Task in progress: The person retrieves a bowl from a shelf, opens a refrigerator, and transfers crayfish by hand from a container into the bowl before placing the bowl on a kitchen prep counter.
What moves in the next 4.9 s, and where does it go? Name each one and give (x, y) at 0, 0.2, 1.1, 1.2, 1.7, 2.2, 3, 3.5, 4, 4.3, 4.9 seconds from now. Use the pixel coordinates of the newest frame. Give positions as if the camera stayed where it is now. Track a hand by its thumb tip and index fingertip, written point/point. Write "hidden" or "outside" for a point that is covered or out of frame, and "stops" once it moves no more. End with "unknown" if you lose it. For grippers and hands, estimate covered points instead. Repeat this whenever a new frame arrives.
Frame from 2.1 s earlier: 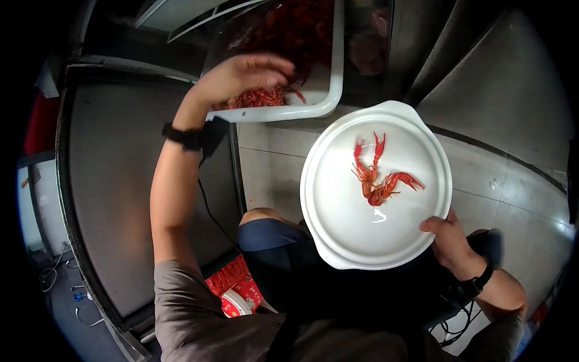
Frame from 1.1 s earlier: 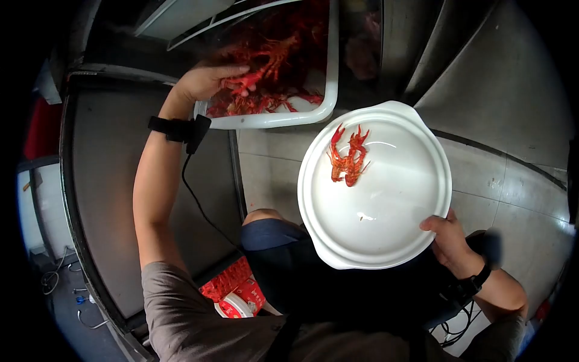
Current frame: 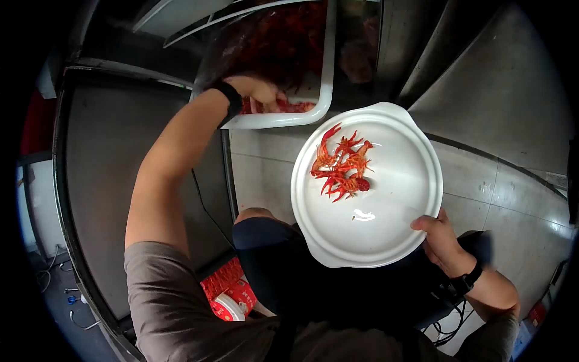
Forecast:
handful of red crayfish: (285, 106) (269, 95) (279, 100) (274, 91) (348, 158) hidden hidden hidden hidden hidden hidden
handful of red crayfish: hidden hidden hidden hidden hidden hidden hidden (250, 83) (254, 89) (362, 166) hidden
left hand: (276, 113)/(282, 108) (272, 92)/(269, 99) (269, 110)/(272, 100) (264, 98)/(267, 96) (296, 118)/(322, 110) (283, 120)/(291, 107) (266, 70)/(259, 56) (265, 52)/(264, 33) (278, 58)/(286, 75) (301, 79)/(311, 82) (231, 115)/(237, 100)

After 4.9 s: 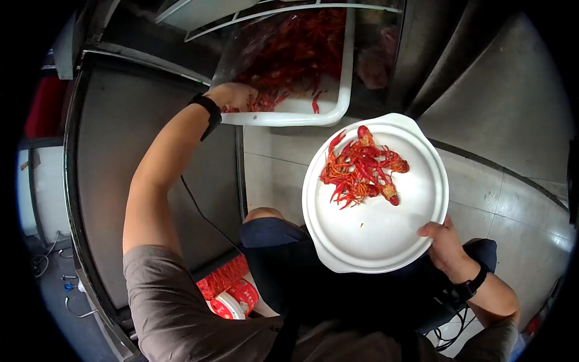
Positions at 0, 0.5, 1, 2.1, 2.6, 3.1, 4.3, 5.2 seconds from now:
handful of red crayfish: (256, 100) (266, 81) (299, 82) (360, 140) (370, 177) (371, 168) hidden hidden
handful of red crayfish: hidden hidden hidden hidden hidden hidden (287, 108) (299, 91)
left hand: (245, 114)/(251, 101) (249, 71)/(255, 64) (286, 67)/(286, 62) (356, 126)/(355, 118) (380, 197)/(403, 169) (342, 225)/(376, 241) (273, 113)/(283, 110) (290, 93)/(309, 85)

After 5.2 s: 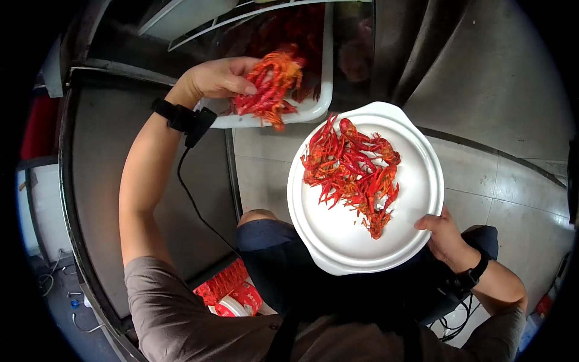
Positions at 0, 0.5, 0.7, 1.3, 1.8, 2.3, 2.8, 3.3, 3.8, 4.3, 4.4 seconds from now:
handful of red crayfish: (271, 86) (283, 125) (205, 90) hidden hidden hidden hidden hidden hidden hidden hidden
handful of red crayfish: hidden hidden hidden (232, 98) (336, 162) hidden hidden hidden hidden hidden hidden
handful of red crayfish: hidden hidden hidden hidden hidden (244, 94) (272, 99) (358, 164) (352, 137) hidden hidden
left hand: (261, 88)/(281, 79) (302, 98)/(328, 101) (237, 83)/(234, 77) (238, 95)/(234, 87) (278, 83)/(280, 68) (256, 86)/(264, 70) (262, 105)/(279, 85) (359, 190)/(385, 164) (356, 160)/(366, 143) (332, 166)/(362, 138) (273, 97)/(280, 93)

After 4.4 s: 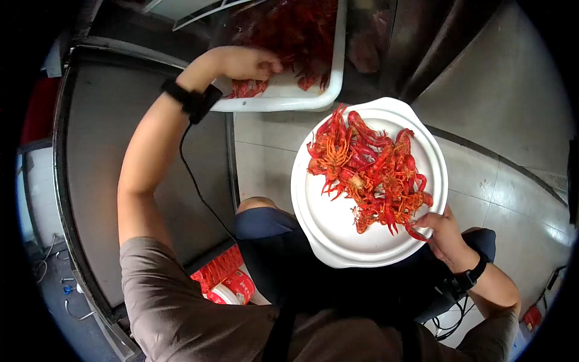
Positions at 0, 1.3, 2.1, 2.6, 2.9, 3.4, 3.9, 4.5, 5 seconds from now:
white plastic crayfish tub: (279, 52) (279, 52) (279, 52) (279, 52) (279, 52) (279, 52) (279, 52) (279, 52) (259, 52)
clear plastic wrap: (256, 25) (256, 25) (256, 25) (256, 25) (256, 25) (256, 25) (257, 36) (270, 59) (258, 59)
handful of red crayfish: (249, 88) (291, 70) hidden hidden hidden hidden hidden hidden hidden
handful of red crayfish: hidden hidden (272, 91) (265, 91) (265, 63) (395, 153) hidden hidden hidden
left hand: (285, 84)/(292, 80) (276, 70)/(278, 60) (255, 94)/(268, 79) (261, 103)/(263, 100) (258, 66)/(260, 66) (277, 119)/(276, 123) (250, 31)/(248, 20) (319, 82)/(316, 78) (290, 98)/(294, 90)

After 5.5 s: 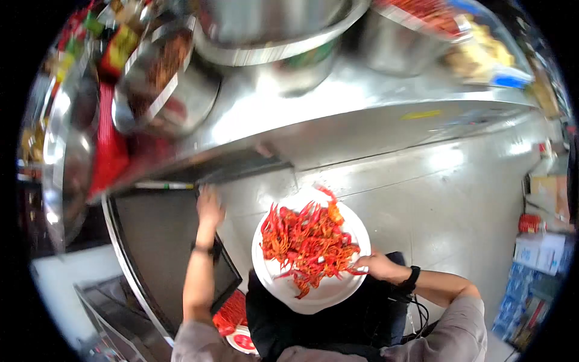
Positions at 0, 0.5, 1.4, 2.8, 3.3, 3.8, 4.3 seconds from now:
white ceramic bowl: (311, 250) (317, 264) (543, 89) outside outside outside outside
steel refrigerator door: (167, 253) (186, 256) hidden hidden hidden hidden (184, 196)
left hand: (222, 206)/(214, 188) (178, 287)/(171, 286) (292, 226)/(299, 222) (494, 156)/(489, 165) (466, 185)/(459, 184) (341, 182)/(327, 181) (250, 178)/(225, 178)
right hand: (355, 265)/(346, 252) (368, 299)/(363, 277) (558, 146)/(548, 130) outside outside (501, 2)/outside (532, 55)/(516, 39)

